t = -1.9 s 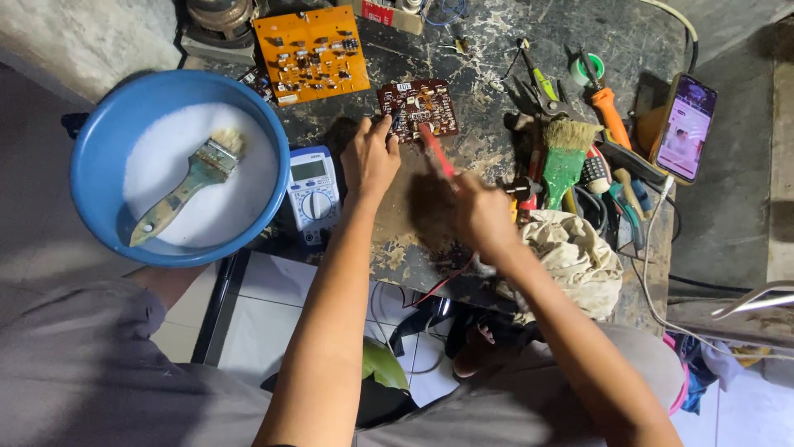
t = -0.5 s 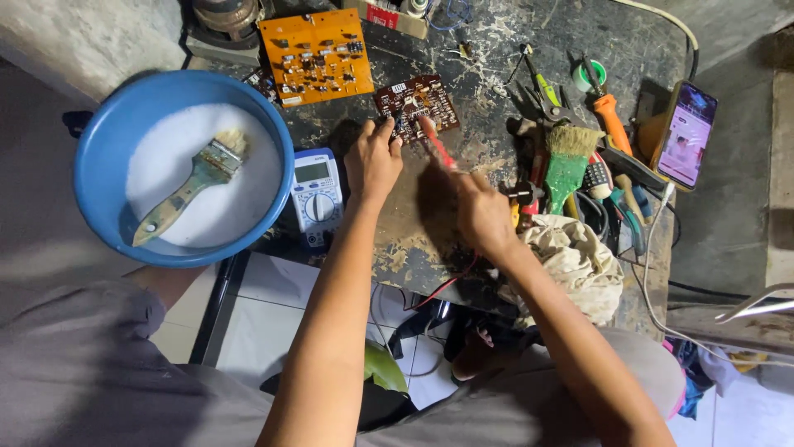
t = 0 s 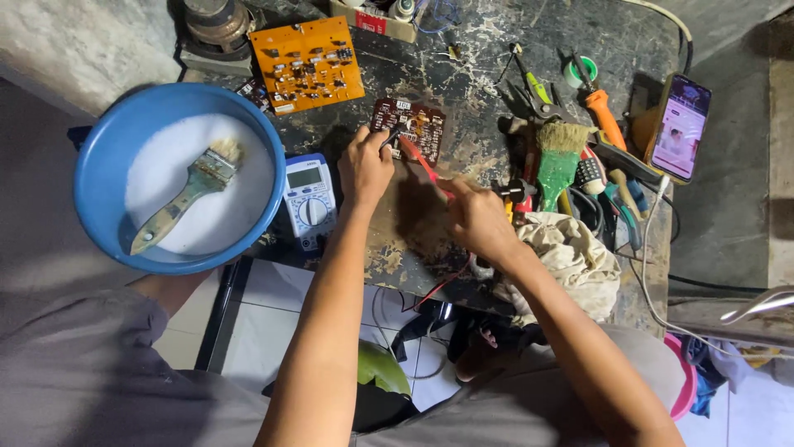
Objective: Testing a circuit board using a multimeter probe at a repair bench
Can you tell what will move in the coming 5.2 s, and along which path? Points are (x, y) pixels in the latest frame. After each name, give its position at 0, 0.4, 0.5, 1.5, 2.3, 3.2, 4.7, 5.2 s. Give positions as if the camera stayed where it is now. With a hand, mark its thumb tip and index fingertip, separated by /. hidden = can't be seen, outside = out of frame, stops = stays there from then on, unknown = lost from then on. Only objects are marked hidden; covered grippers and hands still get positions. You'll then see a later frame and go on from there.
red toothbrush: (428, 169) (444, 147) (435, 153) (445, 140) (431, 158) (438, 157) (428, 180) (445, 171)
black multimeter probe: (391, 135) (390, 133) (392, 134) (380, 137) stops
left hand: (387, 147)/(388, 133) (384, 146)/(385, 133) (384, 146)/(384, 133) (378, 143)/(381, 130) (382, 148)/(378, 132) (369, 147)/(374, 134) stops
right hand: (448, 212)/(436, 191) (457, 188)/(456, 179) (455, 194)/(451, 183) (463, 185)/(459, 171) (456, 205)/(447, 185) (460, 200)/(456, 182) (449, 226)/(442, 195) (462, 219)/(457, 196)

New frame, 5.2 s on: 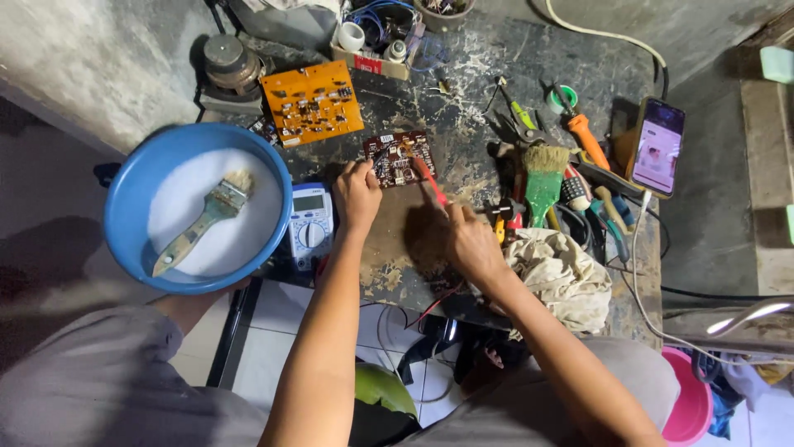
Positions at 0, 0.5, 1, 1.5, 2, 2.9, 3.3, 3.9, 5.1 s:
red toothbrush: (437, 191) (423, 197) (420, 195) (440, 180) (431, 189) (440, 187) (428, 186) stops
right hand: (455, 235)/(449, 214) (442, 233)/(436, 213) (441, 239)/(433, 213) (457, 227)/(450, 207) (455, 235)/(446, 213) (459, 230)/(459, 212) (446, 226)/(441, 213) (455, 220)/(447, 204) (455, 223)/(446, 211)

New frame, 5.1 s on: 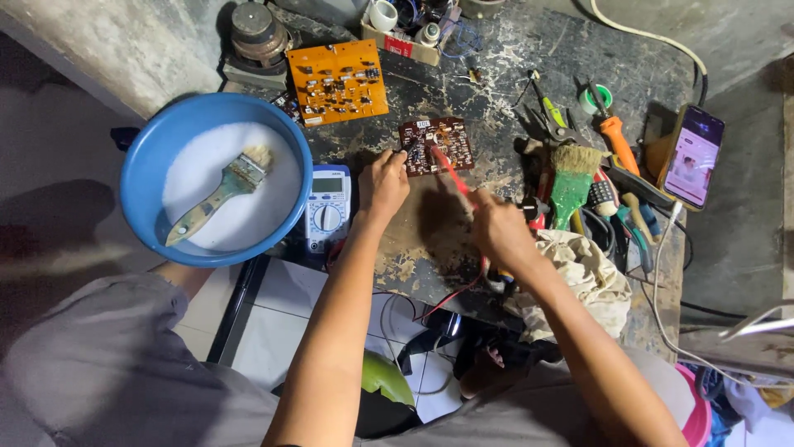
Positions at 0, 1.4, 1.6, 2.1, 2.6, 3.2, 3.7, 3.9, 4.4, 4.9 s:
red toothbrush: (455, 178) (453, 177) (462, 171) (477, 171) (450, 171) (457, 176) (453, 177) (465, 171) (477, 176) (456, 191)
right hand: (474, 217)/(466, 204) (473, 229)/(470, 210) (478, 211)/(476, 196) (490, 215)/(486, 199) (473, 211)/(469, 196) (471, 219)/(475, 204) (471, 219)/(464, 200) (479, 216)/(478, 200) (487, 222)/(486, 207) (469, 236)/(464, 205)

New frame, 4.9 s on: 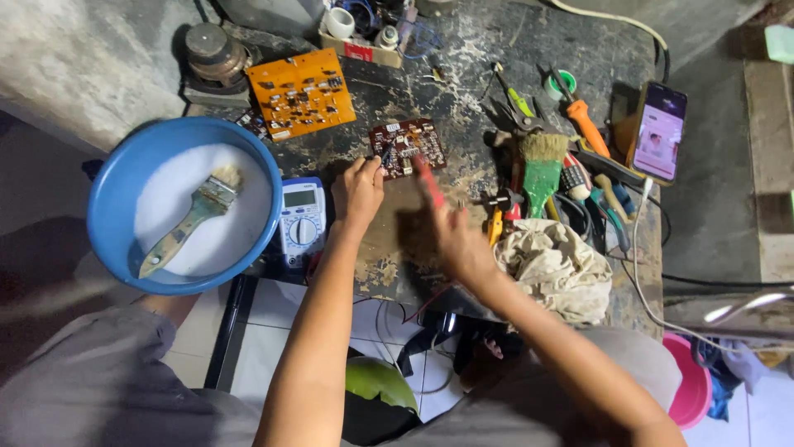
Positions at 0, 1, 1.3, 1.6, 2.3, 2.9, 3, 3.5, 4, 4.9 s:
red toothbrush: (433, 191) (431, 180) (429, 183) (426, 184) (441, 176) (433, 165) (424, 173) (427, 172) (450, 164) (419, 153)
right hand: (451, 235)/(442, 205) (450, 222)/(443, 193) (450, 229)/(440, 200) (445, 234)/(432, 202) (458, 202)/(452, 188) (456, 206)/(449, 199) (448, 214)/(437, 198) (456, 218)/(446, 192) (468, 212)/(462, 187) (432, 183)/(426, 174)

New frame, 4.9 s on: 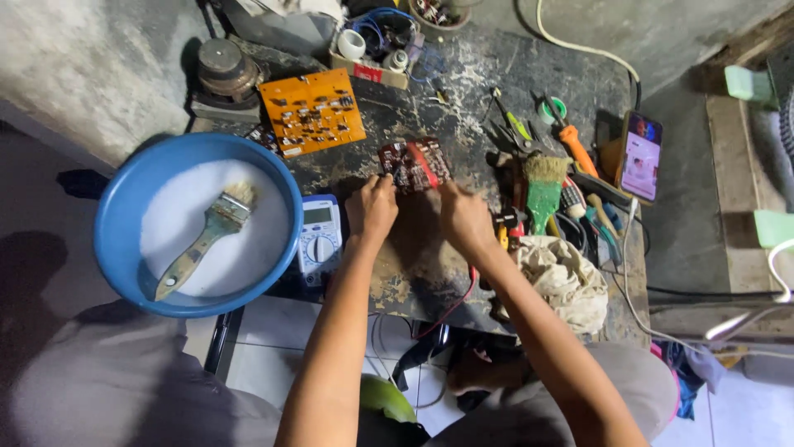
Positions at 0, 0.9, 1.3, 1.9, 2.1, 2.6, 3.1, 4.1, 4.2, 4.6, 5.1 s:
red toothbrush: (429, 174) (463, 185) (439, 205) (436, 214) (444, 208) (461, 206) (450, 213) (461, 208) (448, 222) (458, 204) (437, 198)
right hand: (443, 203)/(436, 194) (468, 218)/(469, 208) (456, 248)/(451, 230) (454, 262)/(446, 236) (461, 250)/(455, 229) (477, 255)/(471, 226) (471, 256)/(460, 224) (477, 255)/(472, 227) (466, 273)/(458, 246) (474, 245)/(470, 223) (455, 237)/(449, 222)

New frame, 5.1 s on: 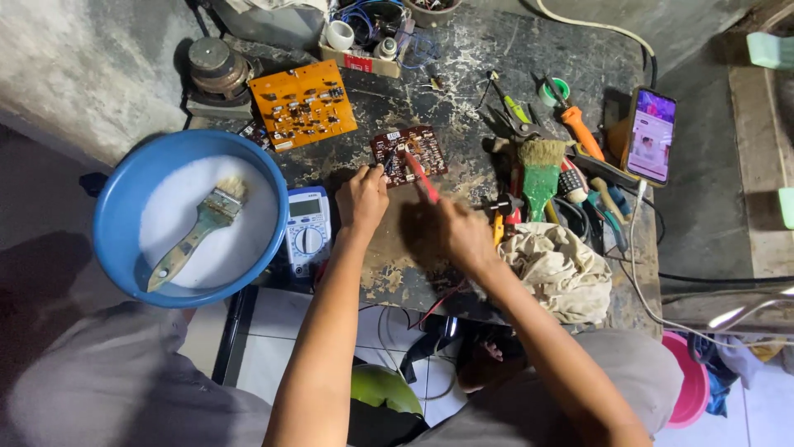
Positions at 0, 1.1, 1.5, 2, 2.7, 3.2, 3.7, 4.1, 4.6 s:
red toothbrush: (427, 186) (423, 186) (421, 175) (436, 147) (449, 176) (437, 162) (436, 155) (435, 159) (410, 160)
right hand: (446, 225)/(440, 210) (441, 237)/(435, 205) (435, 213)/(430, 189) (444, 185)/(440, 168) (459, 223)/(455, 197) (447, 209)/(444, 181) (445, 204)/(443, 178) (445, 203)/(443, 178) (422, 188)/(416, 175)

